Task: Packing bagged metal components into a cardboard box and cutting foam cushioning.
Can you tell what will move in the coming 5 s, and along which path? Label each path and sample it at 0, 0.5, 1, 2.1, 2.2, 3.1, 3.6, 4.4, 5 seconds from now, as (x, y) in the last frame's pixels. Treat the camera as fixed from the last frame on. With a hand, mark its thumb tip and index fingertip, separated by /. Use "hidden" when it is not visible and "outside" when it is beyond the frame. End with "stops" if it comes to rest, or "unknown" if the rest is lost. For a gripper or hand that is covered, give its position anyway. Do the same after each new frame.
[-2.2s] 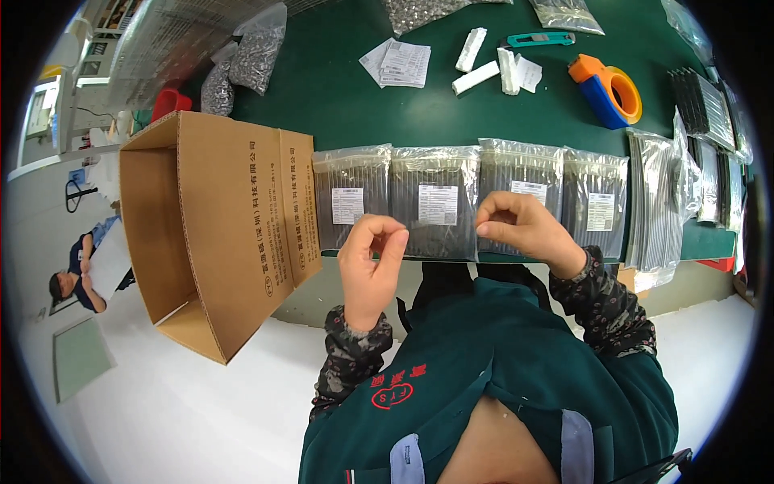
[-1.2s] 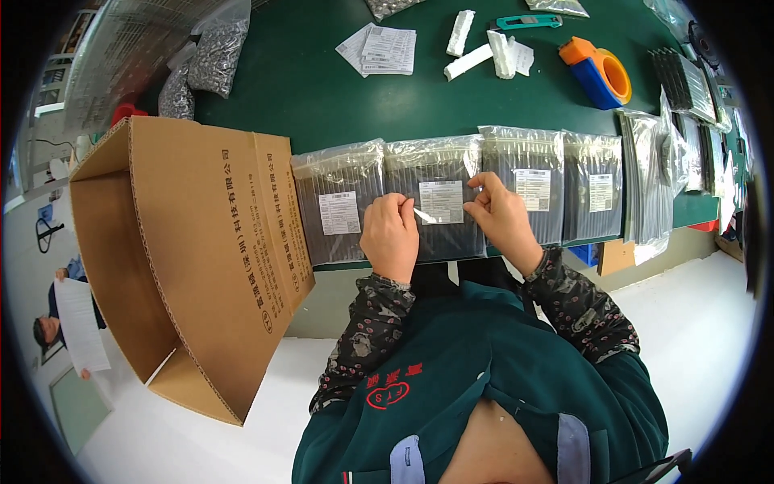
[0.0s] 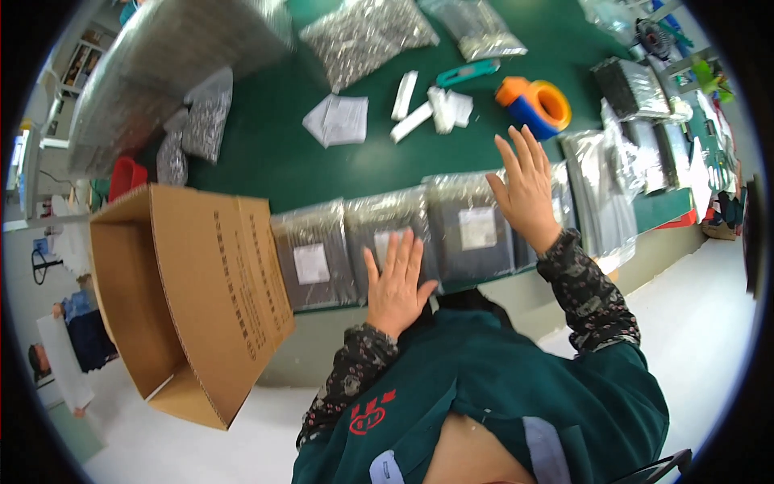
orange and blue tape dispenser: (535, 106) (524, 113) (539, 225) (546, 222) (545, 209) (543, 111) stops
strip of clear tape: hidden hidden hidden (455, 220) (462, 209) (411, 266) (332, 278) (320, 260) (325, 259)
left hand: (430, 285)/(416, 241) (427, 255)/(402, 214) (505, 218)/(498, 210) (396, 206)/(395, 212) (409, 200)/(409, 201) (390, 274)/(385, 274) (305, 284)/(305, 282) (302, 263)/(297, 264) (309, 262)/(302, 261)
right hand: (493, 176)/(501, 138) (547, 133)/(549, 99) (577, 251)/(562, 196) (568, 255)/(553, 223) (559, 243)/(552, 202) (444, 253)/(396, 200) (358, 274)/(360, 271) (337, 260)/(338, 241) (340, 257)/(339, 240)

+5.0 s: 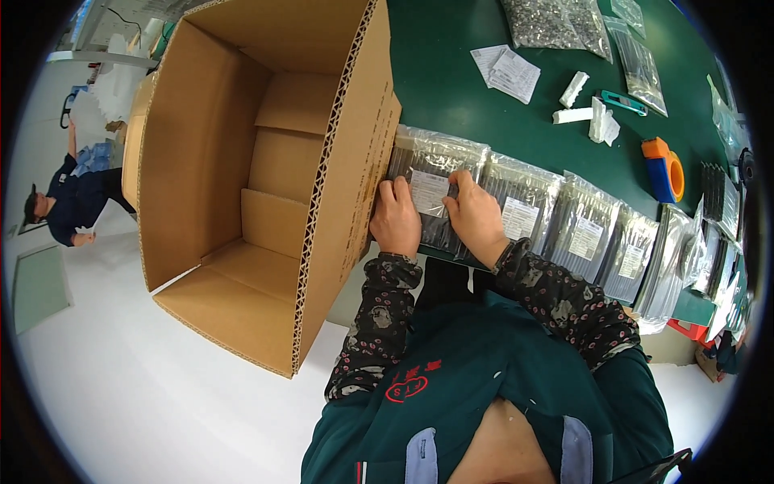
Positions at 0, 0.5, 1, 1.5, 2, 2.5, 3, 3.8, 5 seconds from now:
labeled bag of metal rods: (433, 189) (433, 189) (433, 189) (431, 198) (457, 221) (434, 256) (457, 292) (267, 180) (264, 193)
left hand: (408, 189)/(400, 185) (401, 194)/(394, 178) (460, 217)/(441, 177) (461, 263)/(438, 233) (419, 249)/(423, 237) (418, 264)/(410, 247) (441, 324)/(431, 282) (242, 243)/(248, 207) (171, 257)/(173, 217)
right hand: (447, 199)/(455, 182) (447, 199)/(455, 182) (506, 230)/(502, 214) (483, 176)/(480, 155) (442, 160)/(445, 142) (420, 210)/(442, 194) (479, 217)/(479, 214) (236, 99)/(299, 69) (197, 134)/(201, 94)

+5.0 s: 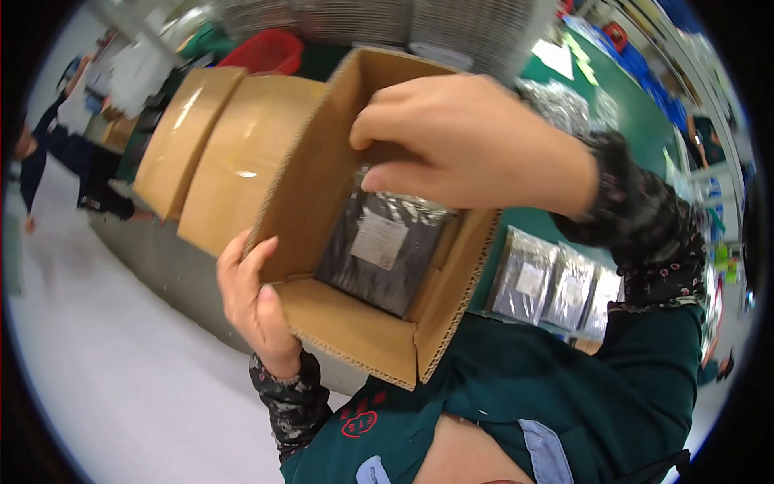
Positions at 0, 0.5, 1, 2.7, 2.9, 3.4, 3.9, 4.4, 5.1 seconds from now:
labeled bag of metal rods: (525, 276) (514, 277) (483, 300) (388, 221) (389, 235) (384, 250) stops
labeled bag of metal rods: (568, 289) (568, 289) (568, 289) (568, 289) (568, 289) (568, 289) (559, 287) (516, 310) (590, 312)
left hand: (269, 292)/(268, 245) (254, 370)/(236, 342) (463, 316)/(462, 308) (368, 387)/(303, 261) (264, 411)/(192, 349) (269, 373)/(235, 356) (476, 341)/(475, 334) (504, 325)/(499, 317) (585, 339)/(575, 293)
right hand: (380, 168)/(386, 130) (516, 248)/(526, 238) (496, 271)/(513, 262) (373, 172)/(403, 158) (375, 174)/(402, 168) (515, 129)/(524, 118) (559, 272)/(573, 255) (535, 289)/(550, 284) (611, 255)/(594, 246)

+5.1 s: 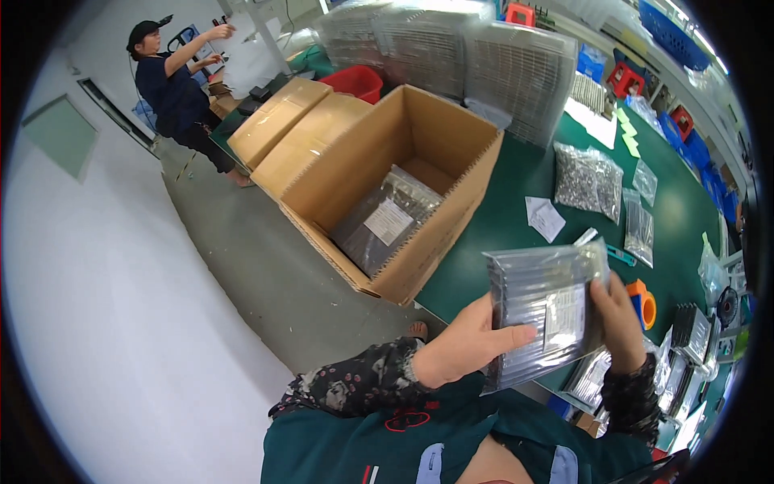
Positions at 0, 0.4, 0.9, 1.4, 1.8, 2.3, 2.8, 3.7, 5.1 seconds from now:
labeled bag of metal rods: (550, 315) (398, 174) (396, 219) (371, 220) stops
labeled bag of metal rods: (589, 378) (589, 378) (589, 378) (589, 378) (589, 378) (587, 368) (530, 342) (499, 360) (408, 172)
left hand: (536, 336)/(540, 296) (358, 206)/(386, 189) (228, 233)/(206, 185) (327, 218)/(318, 186) (283, 230)/(279, 199) (467, 327)/(475, 326) (487, 361)/(477, 370) (481, 384)/(479, 381) (313, 282)/(371, 223)
right hand: (595, 280)/(584, 277) (430, 109)/(458, 118) (403, 185)/(435, 187) (421, 126)/(433, 114) (612, 325)/(618, 332) (602, 358)/(606, 375) (542, 345)/(556, 349) (510, 377)/(502, 366) (427, 182)/(430, 176)

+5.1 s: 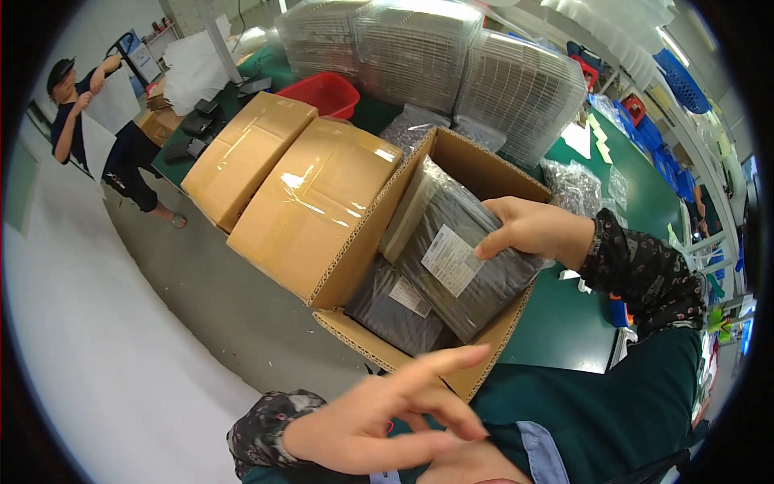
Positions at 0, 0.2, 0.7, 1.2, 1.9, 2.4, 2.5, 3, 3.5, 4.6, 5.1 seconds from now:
open cardboard box: (429, 266) (429, 266) (429, 266) (429, 266) (429, 266) (429, 266) (429, 266) (429, 266) (434, 273) (421, 282) (412, 278)
left hand: (441, 439)/(463, 345) (392, 372)/(406, 319) (403, 321)/(406, 288) (415, 327)/(411, 290) (407, 331)/(395, 291) (418, 331)/(407, 290) (419, 328)/(406, 288) (364, 262)/(332, 197) (380, 261)/(368, 185) (387, 275)/(386, 190) (463, 286)/(464, 231)
right hand: (475, 255)/(463, 237) (473, 255)/(464, 238) (476, 242)/(470, 220) (459, 224)/(478, 223) (477, 229)/(490, 216) (494, 259)/(490, 251) (498, 263)/(495, 250) (527, 191)/(541, 173) (511, 218)/(517, 202) (476, 274)/(478, 252) (477, 273)/(481, 257)

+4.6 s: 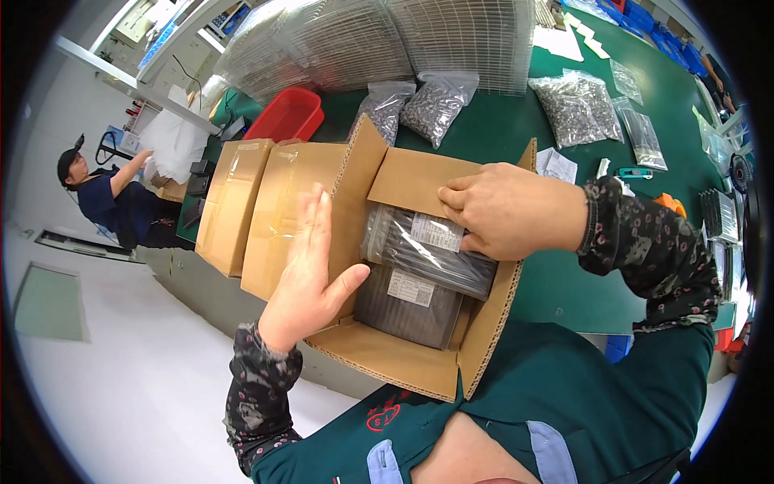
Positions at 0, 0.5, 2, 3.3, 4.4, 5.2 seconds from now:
open cardboard box: (417, 264) (413, 260) (418, 251) (411, 255) (402, 256) (400, 262)
labeled bag of metal rods: (431, 246) (431, 246) (431, 246) (431, 246) (444, 221) (427, 248)
left hand: (363, 274)/(329, 198) (459, 257)/(439, 200) (448, 307)/(407, 239) (436, 309)/(426, 275) (408, 357)/(395, 348) (404, 354)/(391, 346)
right hand: (467, 242)/(466, 216) (468, 240)/(471, 220) (401, 144)/(394, 120) (446, 238)/(441, 234) (425, 193)/(459, 157) (424, 202)/(471, 204)

